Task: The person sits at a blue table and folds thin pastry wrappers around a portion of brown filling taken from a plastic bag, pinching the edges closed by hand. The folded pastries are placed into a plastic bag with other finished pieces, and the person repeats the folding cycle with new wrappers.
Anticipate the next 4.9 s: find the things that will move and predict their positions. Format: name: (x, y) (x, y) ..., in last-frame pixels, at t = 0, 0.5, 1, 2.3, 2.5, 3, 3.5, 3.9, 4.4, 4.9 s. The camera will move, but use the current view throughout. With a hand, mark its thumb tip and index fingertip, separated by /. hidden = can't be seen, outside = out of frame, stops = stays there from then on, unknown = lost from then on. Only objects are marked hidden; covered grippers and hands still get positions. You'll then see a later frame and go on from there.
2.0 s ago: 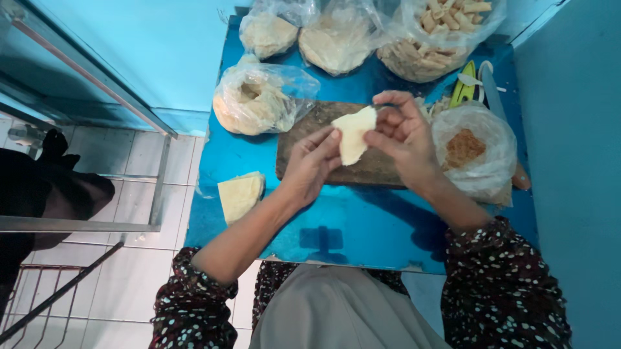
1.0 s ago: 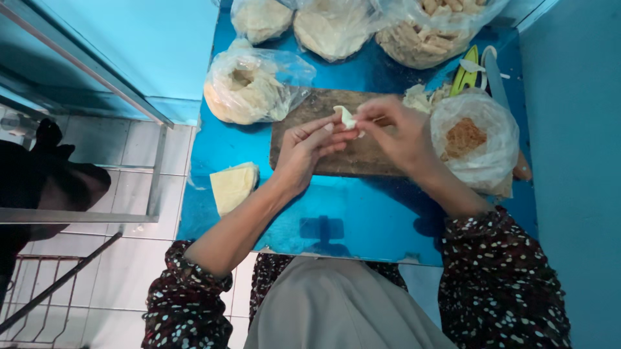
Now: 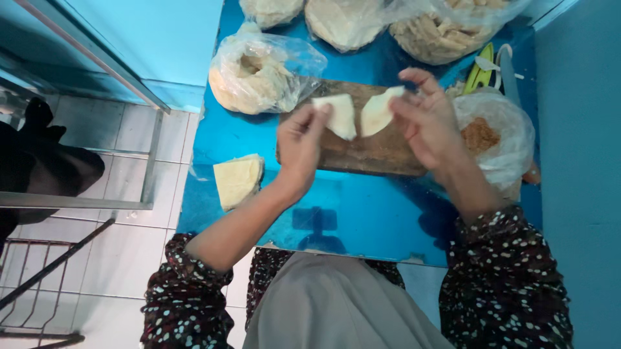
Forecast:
pale triangular pastry wrapper: (337, 113) (303, 87) (304, 89) (298, 149) (300, 149) (293, 159) (316, 158) (320, 159) (316, 167) (317, 174)
pale triangular pastry wrapper: (379, 111) (350, 112) (347, 112) (322, 131) (321, 130) (329, 124) (327, 125) (334, 121) stops
left hand: (325, 108)/(332, 110) (283, 91)/(292, 86) (284, 91)/(290, 92) (273, 158)/(279, 151) (272, 160)/(280, 152) (267, 168)/(279, 157) (289, 164)/(304, 154) (308, 171)/(315, 156) (310, 184)/(314, 176) (311, 190)/(314, 183)
right hand: (395, 103)/(406, 76) (358, 128)/(361, 93) (361, 122)/(357, 92) (344, 135)/(331, 117) (346, 132)/(339, 109) (347, 129)/(347, 99) (344, 136)/(341, 113) (334, 160)/(333, 140) (335, 173)/(332, 159) (332, 183)/(326, 172)

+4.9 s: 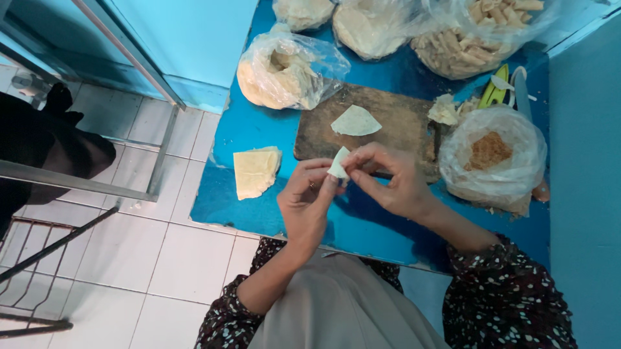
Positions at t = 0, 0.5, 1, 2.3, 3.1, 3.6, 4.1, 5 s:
pale triangular pastry wrapper: (340, 164) (342, 161) (342, 168) (316, 150) (362, 140) (364, 148) stops
left hand: (333, 178)/(336, 172) (337, 177)/(339, 171) (335, 179)/(335, 177) (296, 160)/(299, 157) (346, 135)/(345, 139) (348, 149)/(349, 133) (346, 162)/(348, 156) (352, 160)/(352, 153)
right hand: (354, 173)/(349, 162) (352, 175)/(352, 166) (358, 165)/(356, 158) (351, 151)/(360, 124) (390, 134)/(384, 104) (379, 146)/(381, 108) (377, 122)/(378, 105) (366, 101)/(364, 81)

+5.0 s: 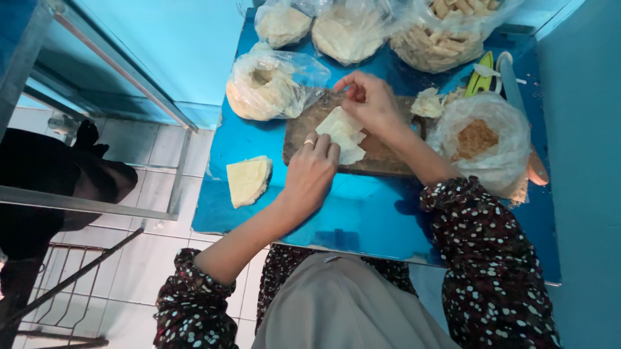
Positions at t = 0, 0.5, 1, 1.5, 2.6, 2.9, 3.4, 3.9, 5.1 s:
clear plastic bag of pale dough: (268, 85) (268, 85) (268, 85) (260, 87) (256, 88) (253, 88) (256, 90) (255, 91) (264, 86)
right hand: (340, 104)/(334, 85) (339, 102)/(331, 83) (333, 102)/(302, 88) (295, 95)/(274, 93) (274, 109)/(257, 113) (272, 79)/(249, 83) (271, 118)/(255, 127) (250, 83)/(239, 88) (307, 84)/(281, 66)

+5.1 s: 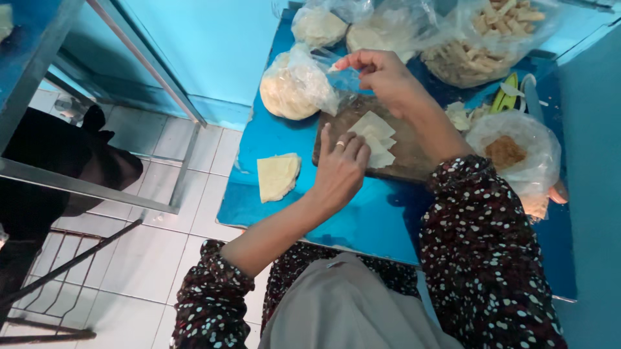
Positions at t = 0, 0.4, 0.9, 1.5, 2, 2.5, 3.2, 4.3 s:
left hand: (360, 159)/(363, 148) (359, 151)/(362, 139) (362, 148)/(363, 138) (356, 157)/(360, 141) (362, 151)/(361, 142) (369, 151)/(360, 152) (354, 154)/(347, 148) (349, 148)/(343, 137)
right hand: (355, 86)/(332, 66) (381, 97)/(362, 88) (387, 146)/(375, 136) (388, 133)/(371, 114) (419, 155)/(392, 140) (514, 151)/(527, 125) (495, 151)/(518, 119) (381, 160)/(379, 144)

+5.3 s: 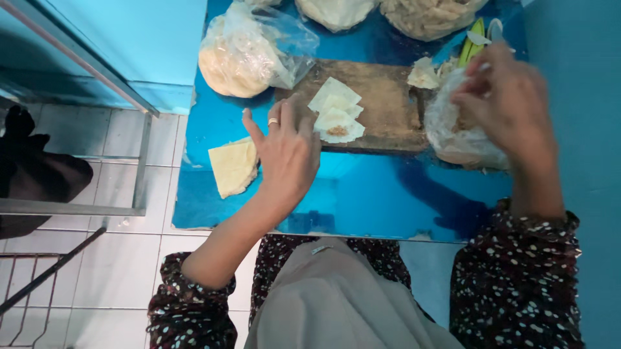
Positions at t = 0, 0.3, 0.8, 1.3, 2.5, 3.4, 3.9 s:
left hand: (311, 134)/(308, 118) (312, 135)/(307, 118) (309, 133)/(305, 124) (312, 131)/(311, 119) (322, 130)/(320, 123) (329, 127)/(329, 123) (327, 135)/(324, 133)
right hand: (447, 98)/(465, 75) (335, 129)/(343, 114) (328, 131)/(327, 121) (366, 129)/(368, 109) (361, 121)/(364, 96) (346, 125)/(352, 99) (346, 145)/(350, 115)

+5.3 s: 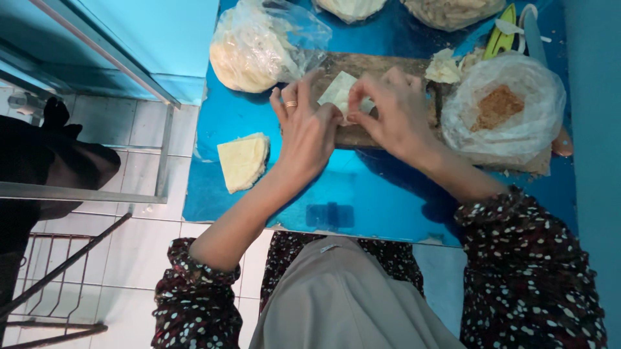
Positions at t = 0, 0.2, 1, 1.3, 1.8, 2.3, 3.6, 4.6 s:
pale triangular pastry wrapper: (345, 119) (341, 119) (345, 119) (343, 120) (338, 118) (341, 119) (366, 142) hidden
left hand: (337, 119)/(334, 120) (336, 116)/(332, 115) (338, 121)/(334, 114) (334, 115)/(334, 105) (329, 116)/(326, 93) (329, 117)/(326, 99) (334, 125)/(324, 105) (339, 131)/(335, 126)
right hand: (350, 118)/(354, 105) (349, 125)/(348, 117) (347, 112)/(351, 92) (347, 112)/(351, 92) (345, 93)/(341, 71) (343, 106)/(344, 81) (373, 145)/(373, 118) (516, 38)/(525, 5)

